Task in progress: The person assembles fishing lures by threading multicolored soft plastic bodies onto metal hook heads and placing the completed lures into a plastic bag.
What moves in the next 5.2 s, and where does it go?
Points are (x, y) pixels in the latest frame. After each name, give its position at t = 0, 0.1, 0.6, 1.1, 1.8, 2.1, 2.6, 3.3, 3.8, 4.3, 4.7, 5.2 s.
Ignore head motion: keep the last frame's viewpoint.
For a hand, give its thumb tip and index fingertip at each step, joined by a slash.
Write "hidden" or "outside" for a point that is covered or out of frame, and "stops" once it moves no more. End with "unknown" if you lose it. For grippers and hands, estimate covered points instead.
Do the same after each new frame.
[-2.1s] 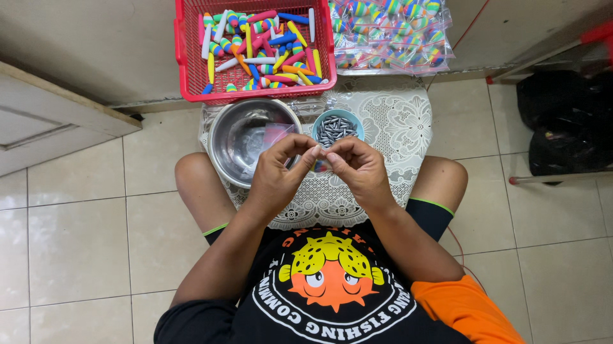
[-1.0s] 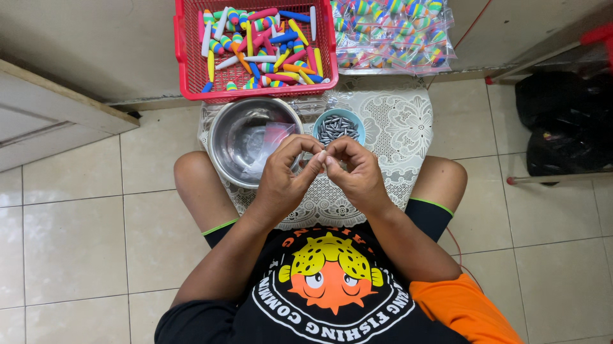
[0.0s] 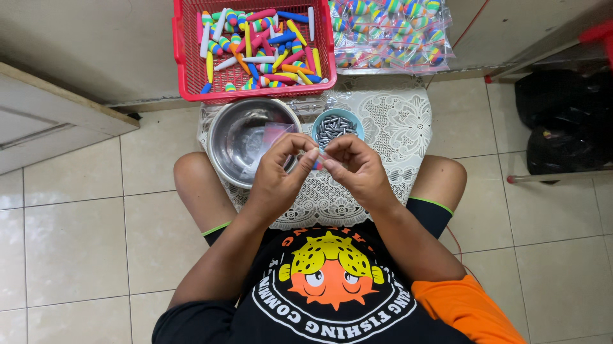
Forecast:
striped float in a small clear zip bag: (319, 161) (322, 162) (323, 175) (322, 175) (336, 161) (375, 103) outside outside outside outside outside outside
left hand: (319, 152)/(316, 154) (324, 156)/(321, 158) (326, 163)/(325, 165) (316, 157)/(314, 158) (334, 160)/(330, 148) (314, 149)/(311, 141) (307, 149)/(307, 144) (303, 148)/(305, 142) (301, 149)/(303, 144) (300, 152)/(301, 145) (298, 154)/(300, 147) (303, 153)/(304, 147)
right hand: (325, 163)/(328, 153) (324, 161)/(325, 159) (329, 167)/(328, 165) (341, 164)/(338, 163) (340, 164)/(335, 158) (380, 103)/(380, 99) outside outside outside outside outside (376, 13)/(383, 13)

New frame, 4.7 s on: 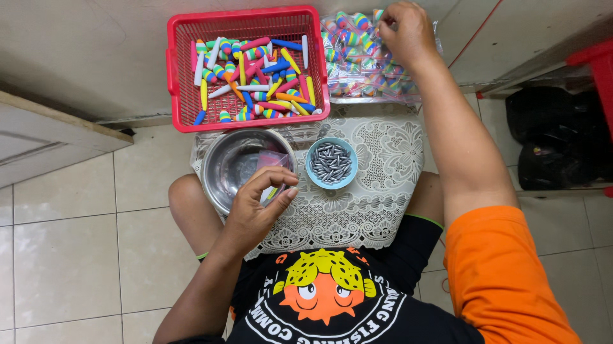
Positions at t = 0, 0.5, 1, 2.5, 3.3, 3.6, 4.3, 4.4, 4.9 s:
striped float in a small clear zip bag: (379, 16) (386, 28) (386, 28) (386, 28) hidden hidden hidden hidden hidden
clear pack of pink-edged zip bags: (271, 163) (271, 163) (271, 163) (276, 177) (272, 181) (276, 191) (273, 193) (274, 192) (271, 179)
left hand: (294, 192)/(297, 184) (299, 191)/(301, 184) (297, 194)/(299, 186) (266, 188)/(264, 187) (252, 182)/(254, 186) (265, 186)/(266, 188) (259, 187)/(262, 191) (261, 187)/(263, 191) (263, 185)/(261, 181)
right hand: (383, 24)/(385, 27) (371, 47)/(378, 48) (343, 97)/(347, 79) (380, 163)/(374, 159) (329, 191)/(325, 186) (284, 190)/(269, 185) (277, 185)/(281, 184) (277, 186)/(283, 183) (303, 167)/(305, 165)

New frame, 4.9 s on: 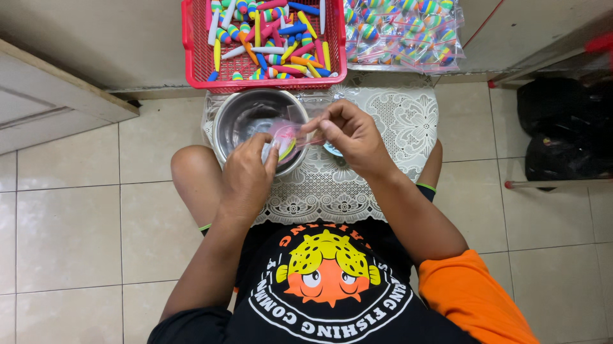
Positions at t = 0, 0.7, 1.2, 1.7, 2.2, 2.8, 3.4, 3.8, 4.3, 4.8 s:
small clear zip bag: (303, 124) (310, 173) (313, 156) (325, 165) (334, 178) (333, 179) (335, 175) (331, 171) (326, 178) (328, 176)
left hand: (274, 146)/(272, 142) (314, 173)/(309, 158) (305, 155)/(302, 154) (318, 169)/(297, 138) (344, 194)/(343, 167) (339, 189)/(336, 164) (319, 171)/(321, 153) (313, 166)/(309, 154) (334, 191)/(333, 159) (331, 181)/(335, 161)
right hand: (318, 123)/(320, 122) (313, 169)/(308, 160) (324, 157)/(322, 150) (330, 158)/(332, 173) (341, 165)/(348, 195) (332, 192)/(340, 177) (348, 189)/(342, 183) (342, 186)/(336, 178) (328, 193)/(318, 184) (335, 184)/(323, 181)

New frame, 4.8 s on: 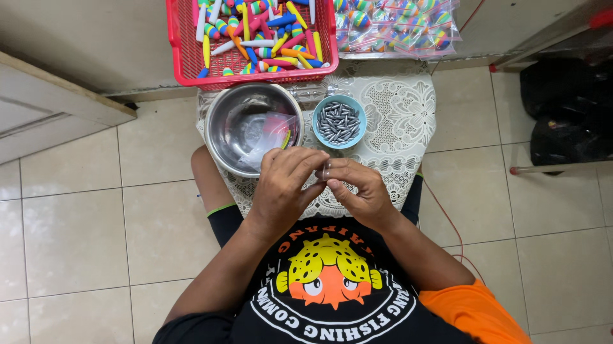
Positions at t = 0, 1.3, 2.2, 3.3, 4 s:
small clear zip bag: (323, 171) (296, 152) (288, 159) (292, 153) (296, 133)
rainbow-striped oval float: hidden hidden hidden (258, 2) (335, 112)
left hand: (326, 176)/(329, 155) (307, 159)/(302, 137) (305, 167)/(293, 140) (309, 161)/(295, 135) (316, 141)/(300, 106)
right hand: (330, 179)/(318, 177) (304, 161)/(293, 154) (265, 11)/outside (257, 8)/outside (346, 123)/(348, 97)

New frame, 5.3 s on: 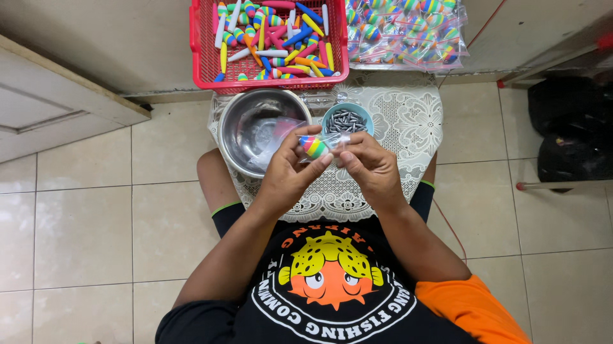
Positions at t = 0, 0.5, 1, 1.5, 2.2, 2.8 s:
rainbow-striped oval float: (314, 147) (310, 147) (304, 148) (301, 151) (326, 150) (325, 151)
left hand: (331, 162)/(321, 128) (331, 156)/(325, 140) (323, 156)/(318, 142) (324, 157)/(316, 142) (328, 139)/(327, 140) (330, 135)/(326, 138)

